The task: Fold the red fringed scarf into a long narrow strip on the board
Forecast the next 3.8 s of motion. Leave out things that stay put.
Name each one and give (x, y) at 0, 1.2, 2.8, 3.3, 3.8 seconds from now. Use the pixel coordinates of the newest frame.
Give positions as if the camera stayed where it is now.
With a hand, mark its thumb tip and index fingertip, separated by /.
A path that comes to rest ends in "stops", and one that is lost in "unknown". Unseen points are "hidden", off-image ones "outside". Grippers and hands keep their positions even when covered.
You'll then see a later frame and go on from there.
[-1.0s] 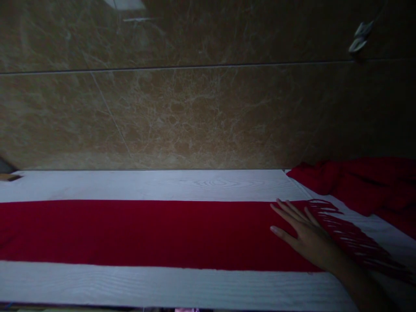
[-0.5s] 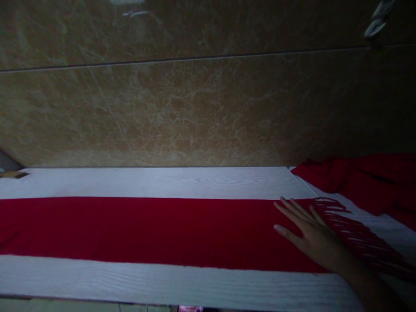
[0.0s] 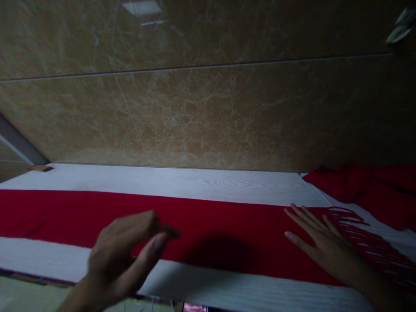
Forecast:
red fringed scarf: (179, 227) (184, 233) hidden (190, 227) (188, 230)
right hand: (285, 237)/(283, 211) (283, 196)/(292, 209) unknown

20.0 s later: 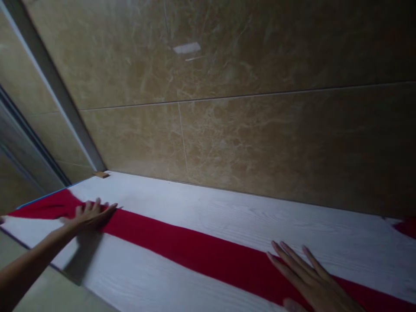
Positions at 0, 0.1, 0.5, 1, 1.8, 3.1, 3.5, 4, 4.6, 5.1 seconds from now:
right hand: (286, 303)/(269, 259) (296, 300)/(279, 255) (321, 302)/(301, 258) (326, 305)/(304, 261) (330, 296)/(308, 257) outside outside/(401, 288) outside/(396, 284) outside/(397, 284) outside/(402, 285)

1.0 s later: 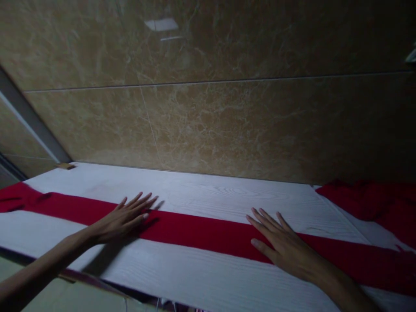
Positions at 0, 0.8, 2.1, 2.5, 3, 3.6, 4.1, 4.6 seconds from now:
red fringed scarf: (162, 227) (162, 227) (162, 227) (162, 227) (162, 227) (162, 227) (161, 224) (173, 217)
left hand: (148, 213)/(155, 198) (175, 222)/(179, 203) (257, 256)/(271, 230) (264, 260)/(271, 230) (263, 265)/(268, 231) (238, 234)/(238, 219) (210, 237)/(207, 232) (219, 216)/(206, 210)
right hand: (250, 240)/(246, 218) (256, 235)/(251, 215) (338, 249)/(319, 228) (318, 245)/(304, 225) (315, 245)/(303, 224) (314, 245)/(303, 224) (315, 244)/(304, 223) (318, 244)/(307, 223)

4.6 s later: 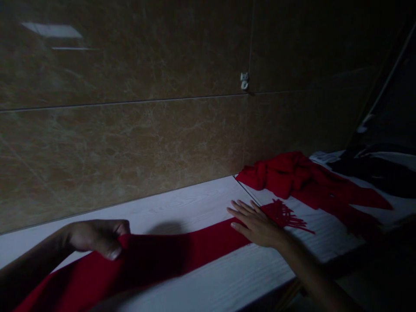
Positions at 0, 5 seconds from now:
red fringed scarf: (98, 273) (77, 305)
right hand: (231, 225)/(226, 210) (229, 229)/(219, 217)

